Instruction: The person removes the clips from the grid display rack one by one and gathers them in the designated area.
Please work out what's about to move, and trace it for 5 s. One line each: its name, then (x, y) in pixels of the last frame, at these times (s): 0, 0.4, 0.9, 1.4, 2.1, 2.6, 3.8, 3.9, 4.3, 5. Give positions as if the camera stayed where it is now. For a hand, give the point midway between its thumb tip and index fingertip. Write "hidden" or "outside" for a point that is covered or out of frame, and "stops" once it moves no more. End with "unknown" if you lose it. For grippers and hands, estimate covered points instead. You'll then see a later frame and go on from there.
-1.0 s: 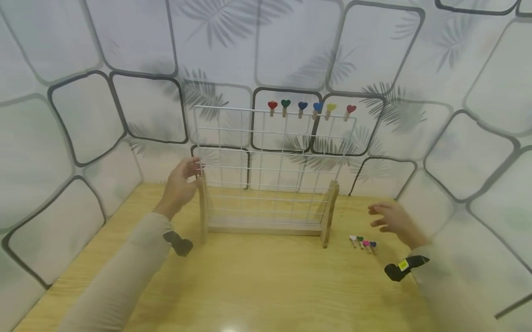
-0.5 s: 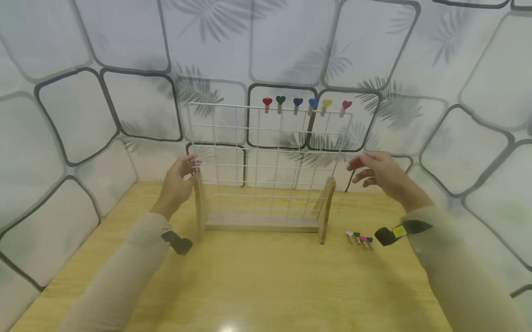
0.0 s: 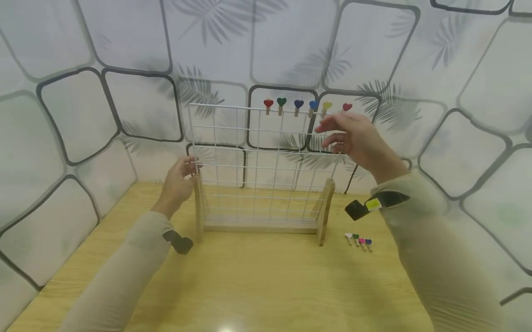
red heart clip: (269, 106) (269, 106) (269, 106) (267, 105) (268, 96) (289, 123) (362, 213) (365, 218) (369, 231) (375, 245)
right hand: (325, 120) (299, 100) (271, 90) (265, 103) (269, 92) (289, 121) (360, 210) (364, 215) (367, 227) (374, 242)

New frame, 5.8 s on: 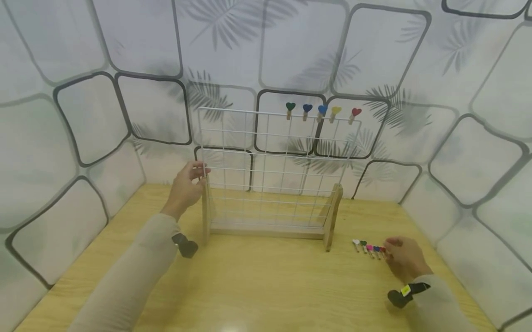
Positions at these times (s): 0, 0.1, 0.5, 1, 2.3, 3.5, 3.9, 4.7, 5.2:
green heart clip: (290, 110) (290, 110) (290, 110) (290, 110) (289, 110) (299, 128) (330, 166) (384, 233) (392, 248)
right hand: (385, 241) (383, 234) (373, 202) (346, 167) (287, 99) (301, 124) (330, 163) (384, 226) (392, 242)

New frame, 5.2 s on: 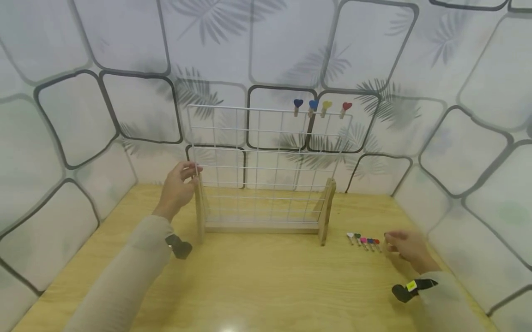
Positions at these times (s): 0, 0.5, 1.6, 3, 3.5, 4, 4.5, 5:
dark blue heart clip: (298, 106) (298, 106) (298, 106) (298, 106) (298, 106) (299, 103) (332, 140) (357, 170)
right hand: (385, 234) (383, 240) (375, 187) (303, 91) (297, 102) (301, 98) (332, 136) (359, 167)

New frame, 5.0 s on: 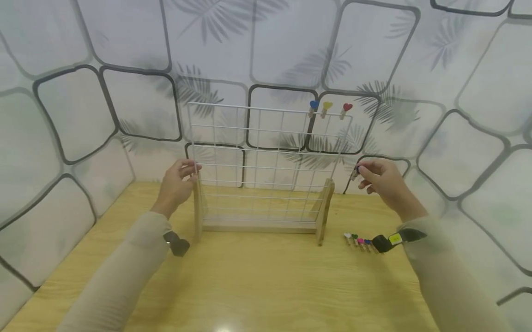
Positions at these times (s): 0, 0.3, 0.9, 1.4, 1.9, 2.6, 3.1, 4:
dark blue heart clip: (356, 172) (367, 192) (385, 239) (387, 247) stops
right hand: (358, 168) (368, 188) (386, 234) (387, 244) (392, 236) (371, 172) (346, 121) (311, 103)

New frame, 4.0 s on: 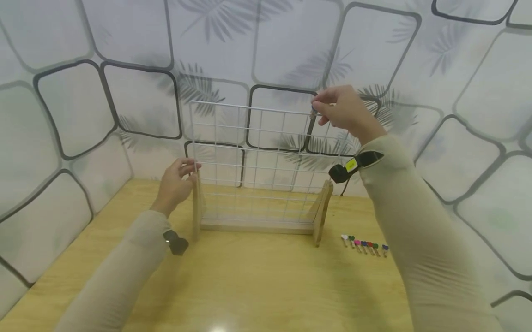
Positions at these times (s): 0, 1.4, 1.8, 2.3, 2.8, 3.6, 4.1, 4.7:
light blue heart clip: (314, 107) (378, 183) (398, 214) (399, 244) (394, 251) stops
right hand: (313, 105) (379, 178) (397, 208) (399, 237) (394, 248) (387, 193) (363, 145) unknown

